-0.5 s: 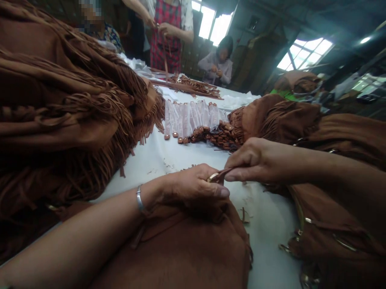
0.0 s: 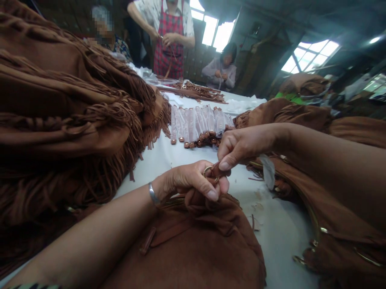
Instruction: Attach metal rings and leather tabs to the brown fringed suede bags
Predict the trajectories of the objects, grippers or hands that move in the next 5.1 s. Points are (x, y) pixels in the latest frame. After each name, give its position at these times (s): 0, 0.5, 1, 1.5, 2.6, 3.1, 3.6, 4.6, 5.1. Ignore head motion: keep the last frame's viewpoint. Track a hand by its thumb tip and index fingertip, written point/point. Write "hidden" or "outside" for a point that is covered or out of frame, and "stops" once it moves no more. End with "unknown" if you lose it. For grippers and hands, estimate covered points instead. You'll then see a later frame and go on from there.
brown fringed suede bag: (190, 249) (202, 234) (205, 260) outside (216, 259) (189, 237) (213, 239) (209, 267) (207, 257)
plastic-wrapped leather strap: (265, 169) (234, 156) (206, 109) (253, 146) (205, 152) (175, 145) (213, 150) (226, 170) (226, 168)
left hand: (217, 197)/(223, 190) (235, 181)/(231, 172) (268, 209)/(254, 189) (279, 233)/(267, 186) (151, 193)/(142, 199) (161, 174)/(156, 179) (180, 184)/(180, 181) (186, 195)/(201, 177) (176, 192)/(185, 172)
right hand: (221, 172)/(231, 172) (243, 158)/(248, 160) (256, 154)/(246, 152) (276, 172)/(259, 180) (226, 150)/(227, 152) (178, 147)/(177, 144) (206, 158)/(196, 150) (190, 182)/(196, 189) (189, 177)/(190, 184)

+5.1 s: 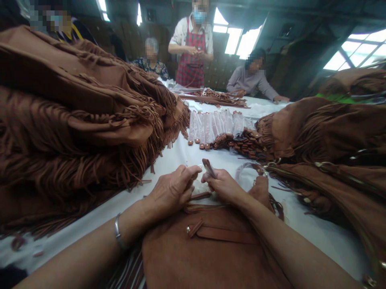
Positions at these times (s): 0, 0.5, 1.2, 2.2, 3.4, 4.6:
brown fringed suede bag: (214, 253) (213, 249) (209, 247) (207, 251) (207, 255) (209, 265)
plastic-wrapped leather strap: (241, 169) (238, 167) (234, 166) (236, 165) (233, 167) (230, 169)
left hand: (188, 186)/(197, 168) (195, 186)/(188, 173) (199, 184)/(190, 175) (200, 187)/(192, 183) (202, 192)/(200, 180) (203, 200)/(203, 192)
right hand: (202, 174)/(203, 182) (207, 173)/(213, 189) (197, 174)/(206, 182) (201, 167)/(214, 177) (201, 169)/(207, 180) (204, 177)/(208, 186)

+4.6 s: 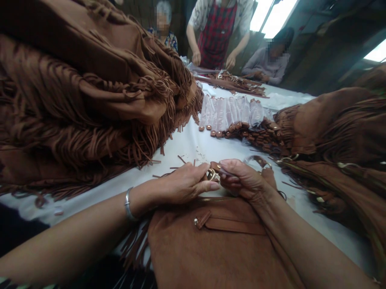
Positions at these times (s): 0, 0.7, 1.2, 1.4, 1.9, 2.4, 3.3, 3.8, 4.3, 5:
brown fringed suede bag: (220, 247) (220, 263) (211, 271) (211, 272) (207, 274) (208, 277) (212, 275) (251, 219) (251, 224) (219, 237)
plastic-wrapped leather strap: (250, 159) (248, 160) (248, 167) (248, 166) (244, 168) (238, 171) (241, 174) (267, 170) (283, 173) (220, 154)
left hand: (218, 187)/(216, 179) (217, 183)/(207, 176) (217, 190)/(209, 176) (217, 191)/(208, 179) (217, 196)/(207, 186) (218, 204)/(209, 192) (219, 215)/(210, 199) (214, 206)/(219, 190) (216, 202)/(212, 195) (180, 150)/(179, 158)
right hand: (220, 164)/(222, 174) (216, 160)/(216, 167) (216, 167)/(218, 180) (218, 167)/(217, 176) (215, 177)/(217, 184) (220, 193)/(233, 207) (231, 205)/(242, 221) (231, 206)/(239, 215) (226, 203)/(236, 208) (263, 196)/(269, 173)

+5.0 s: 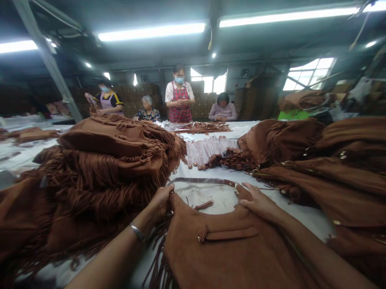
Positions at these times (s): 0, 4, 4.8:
brown fringed suede bag: (223, 249) (106, 114) (106, 114)
plastic-wrapped leather strap: (204, 181) (39, 111) (39, 111)
brown fringed suede bag: (335, 205) (250, 212) (215, 185)
left hand: (177, 186)/(177, 193) (268, 259)/(225, 193) (186, 143)/(190, 136)
right hand: (241, 201)/(241, 184) (242, 154)/(243, 150) (225, 157)/(234, 157)

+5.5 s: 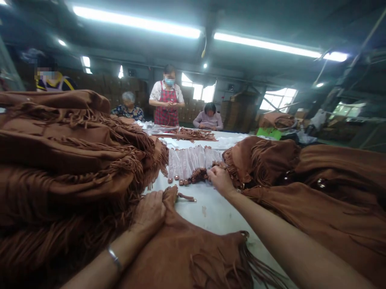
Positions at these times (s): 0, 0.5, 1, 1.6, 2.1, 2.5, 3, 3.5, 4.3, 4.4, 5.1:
brown fringed suede bag: (181, 257) (174, 219) (174, 216) outside stops
plastic-wrapped leather strap: hidden hidden hidden (202, 217) (206, 284) (230, 285) (218, 280) outside (203, 281) (203, 279) (172, 240)
left hand: (161, 202)/(162, 196) (159, 202)/(165, 193) (160, 199)/(165, 191) (158, 174)/(171, 179) (171, 189)/(175, 215) (178, 202)/(188, 207) (163, 195)/(179, 206) (170, 194)/(182, 216) (174, 221)/(172, 225) (176, 220)/(172, 221) (175, 223)/(169, 221)

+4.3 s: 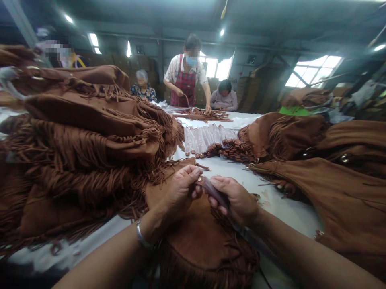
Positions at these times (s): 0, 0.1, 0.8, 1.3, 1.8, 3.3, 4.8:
brown fringed suede bag: (199, 233) (199, 233) (199, 233) (193, 203) (193, 179) (206, 209) (202, 218)
plastic-wrapped leather strap: (226, 207) (225, 207) (197, 189) (202, 176) (204, 182) (242, 191) (228, 196)
left hand: (203, 169)/(199, 175) (203, 169)/(199, 173) (200, 176)/(194, 176) (194, 153)/(189, 155) (207, 149)/(202, 162) (215, 172)/(212, 166) (213, 181)/(210, 161)
right hand: (210, 177)/(204, 190) (210, 179)/(206, 190) (196, 191)/(193, 185) (203, 177)/(204, 179) (202, 184)/(203, 181) (224, 159)/(222, 165) (215, 164)/(215, 174)

